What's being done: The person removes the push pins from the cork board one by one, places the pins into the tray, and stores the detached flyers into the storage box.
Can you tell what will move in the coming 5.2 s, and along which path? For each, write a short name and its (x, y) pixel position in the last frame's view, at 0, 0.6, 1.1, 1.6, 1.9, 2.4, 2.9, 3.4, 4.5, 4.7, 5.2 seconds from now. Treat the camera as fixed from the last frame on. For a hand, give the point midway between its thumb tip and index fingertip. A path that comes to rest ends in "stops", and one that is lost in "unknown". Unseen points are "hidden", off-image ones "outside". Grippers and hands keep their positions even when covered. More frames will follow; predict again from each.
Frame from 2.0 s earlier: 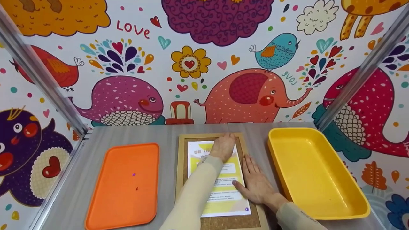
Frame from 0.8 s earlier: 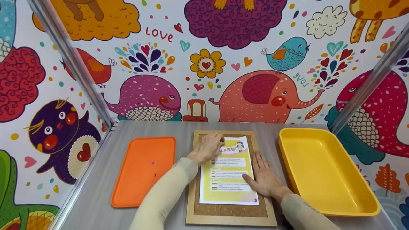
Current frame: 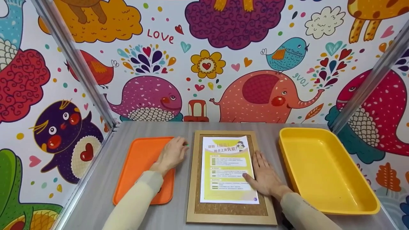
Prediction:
dark green push pin: (187, 145) (153, 151) (145, 156) (144, 158) stops
left hand: (188, 149) (153, 153) (144, 159) (144, 162) (143, 162) (151, 160) (170, 160) (191, 163) (245, 195) (249, 199) (255, 203)

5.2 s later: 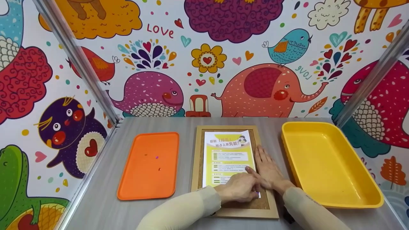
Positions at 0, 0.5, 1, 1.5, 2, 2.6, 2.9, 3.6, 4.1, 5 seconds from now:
purple push pin: (257, 193) (257, 193) (257, 193) (257, 193) (257, 193) hidden hidden (257, 192) (255, 189) (225, 173)
left hand: (257, 197) (255, 198) (255, 197) (258, 195) (256, 193) (256, 194) (257, 195) (255, 196) (254, 194) (227, 176)

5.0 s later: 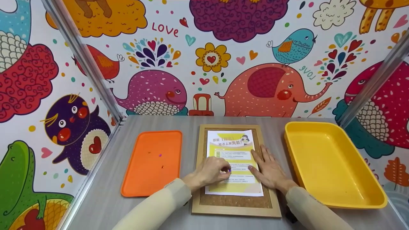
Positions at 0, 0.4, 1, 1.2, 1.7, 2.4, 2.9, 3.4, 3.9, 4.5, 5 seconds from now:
purple push pin: (228, 171) (209, 165) (176, 161) (168, 161) (148, 163) (147, 166) stops
left hand: (230, 174) (212, 168) (180, 165) (170, 164) (150, 166) (148, 170) (156, 165) (179, 154) (196, 147) (208, 147) (211, 148)

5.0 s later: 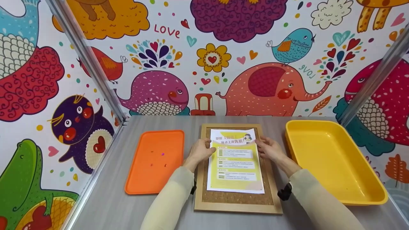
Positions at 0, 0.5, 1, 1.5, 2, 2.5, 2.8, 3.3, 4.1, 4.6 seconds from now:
yellow and white flyer: (235, 160) (235, 159) (235, 160) (235, 160) (234, 160) (233, 155) (236, 152) (249, 146) (289, 145) (306, 155)
left hand: (212, 147) (212, 149) (212, 151) (213, 154) (210, 156) (210, 150) (212, 147) (223, 144) (261, 144) (281, 150)
right hand: (257, 142) (257, 144) (254, 150) (254, 156) (253, 159) (253, 155) (256, 151) (270, 144) (309, 142) (325, 152)

